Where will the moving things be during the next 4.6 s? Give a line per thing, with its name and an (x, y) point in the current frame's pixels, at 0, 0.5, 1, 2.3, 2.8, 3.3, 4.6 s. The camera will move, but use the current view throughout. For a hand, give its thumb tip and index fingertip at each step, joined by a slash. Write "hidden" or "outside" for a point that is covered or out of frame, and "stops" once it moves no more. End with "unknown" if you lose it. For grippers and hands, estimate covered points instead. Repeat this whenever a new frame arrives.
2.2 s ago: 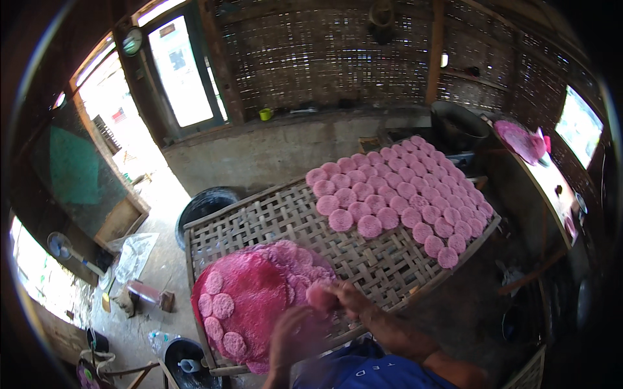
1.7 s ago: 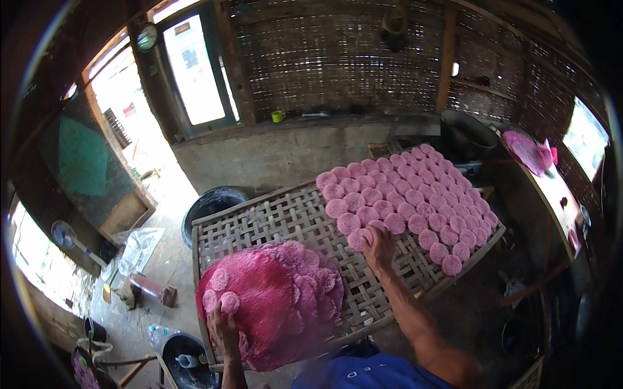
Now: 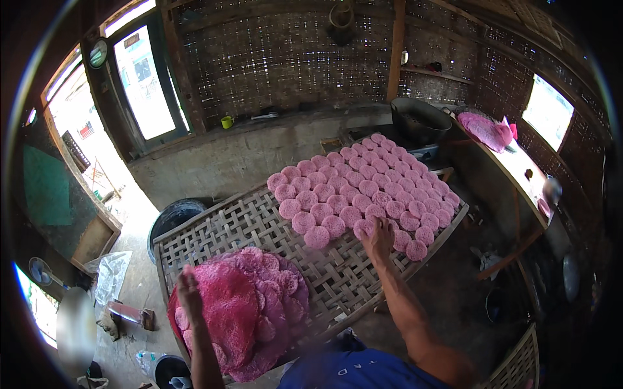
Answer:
round pink cracker: (188, 275) (344, 241) (350, 234) stops
round pink cracker: (181, 317) (181, 317) (185, 316) (332, 246) stops
round pink cracker: (188, 339) (188, 339) hidden (194, 339) (271, 307) (370, 241) (374, 239)
round pink cracker: (215, 353) (215, 353) (215, 353) (215, 353) (215, 353) (216, 354) (343, 255)
left hand: (188, 273)/(190, 269) (217, 300)/(204, 283) (188, 316)/(179, 309) (196, 344)/(183, 331) (269, 335)/(260, 321) (213, 352)/(204, 348) (263, 343)/(238, 326)
right hand: (359, 227)/(370, 218) (340, 246)/(340, 241) (349, 234)/(356, 220) (336, 243)/(341, 234) (283, 304)/(276, 305) (375, 242)/(379, 236) (291, 283)/(295, 274)

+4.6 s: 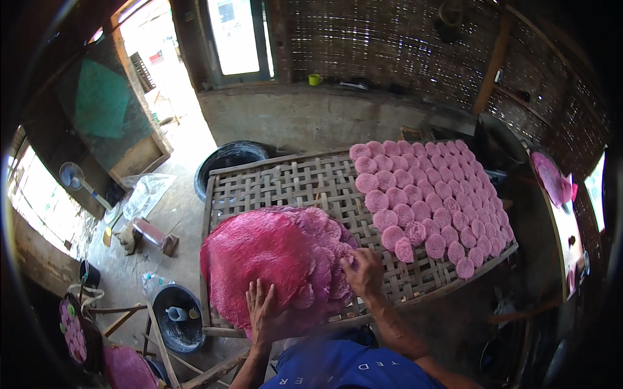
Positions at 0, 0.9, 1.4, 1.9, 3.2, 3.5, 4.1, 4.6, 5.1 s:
round pink mesh mat: (255, 265) (249, 261) (137, 276) outside (148, 357) stops
round pink cracker: (404, 250) (419, 250) hidden hidden (420, 250) stops
round pink cracker: hidden hidden (289, 268) (289, 268) (398, 258) stops
round pink cracker: hidden hidden (260, 274) (260, 274) (259, 273) (345, 283) (440, 262) stops
round pink cracker: hidden hidden (275, 298) (275, 298) (275, 298) (275, 298) (276, 301) (392, 292) (452, 276)
left hand: (289, 311)/(271, 286) (251, 306)/(251, 296) (144, 336)/(145, 328) outside (259, 273)/(253, 262) (335, 301)/(336, 284) (273, 299)/(271, 283) (351, 305)/(359, 285) (281, 236)/(283, 221)
right hand: (344, 261)/(352, 252) (422, 248)/(428, 240) (389, 242)/(391, 235) (336, 232)/(335, 224) (404, 258)/(411, 251) (362, 276)/(359, 274) (446, 259)/(455, 252) (402, 281)/(397, 279) (439, 281)/(449, 275)

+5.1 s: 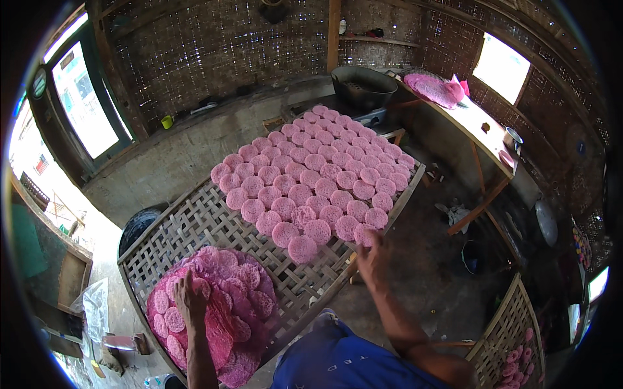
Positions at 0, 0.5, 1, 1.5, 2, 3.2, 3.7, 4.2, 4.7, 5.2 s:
round pink cracker: (199, 288) (310, 262) (333, 244) (332, 243) (332, 243) (332, 243) (332, 243) (332, 243) (332, 243) hidden
round pink cracker: (198, 358) (198, 358) (198, 358) (202, 357) (240, 340) (352, 251) (352, 251) (352, 251) (352, 251) hidden
round pink cracker: (175, 347) (175, 347) (175, 347) (175, 347) (175, 347) (316, 266) (324, 266) stops
round pink cracker: (174, 288) (174, 288) (174, 288) (174, 288) (174, 288) (174, 288) (174, 288) (174, 288) (173, 278) (205, 196)
round pink cracker: (174, 319) (174, 319) (174, 319) (174, 319) (174, 319) (174, 319) (174, 319) (178, 317) (175, 317) (158, 300)
left hand: (196, 287)/(190, 273) (253, 317)/(241, 298) (241, 338)/(234, 323) (210, 361)/(197, 350) (249, 355)/(243, 344) (307, 303)/(308, 278) (280, 309)/(273, 291) (190, 313)/(172, 306) (186, 317)/(181, 311) (159, 307)/(151, 297)
right hand: (356, 246)/(362, 235) (311, 265)/(310, 261) (325, 263)/(330, 250) (274, 300)/(272, 289) (244, 333)/(243, 336) (310, 263)/(309, 260) (325, 263)/(331, 248) (228, 294)/(220, 280) (178, 277)/(180, 273) (208, 192)/(207, 187)

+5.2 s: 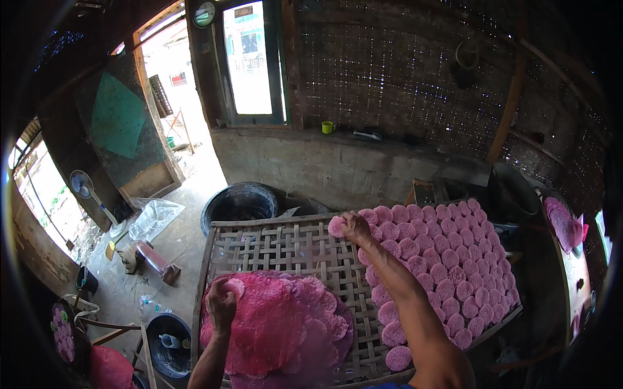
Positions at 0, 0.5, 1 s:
round pink cracker: (234, 288) (306, 265) (324, 222)
left hand: (229, 293)/(228, 280) (298, 261)/(293, 249) (236, 288)/(226, 277)
right hand: (342, 224)/(342, 218) (314, 251)/(315, 246) (324, 219)/(327, 211)

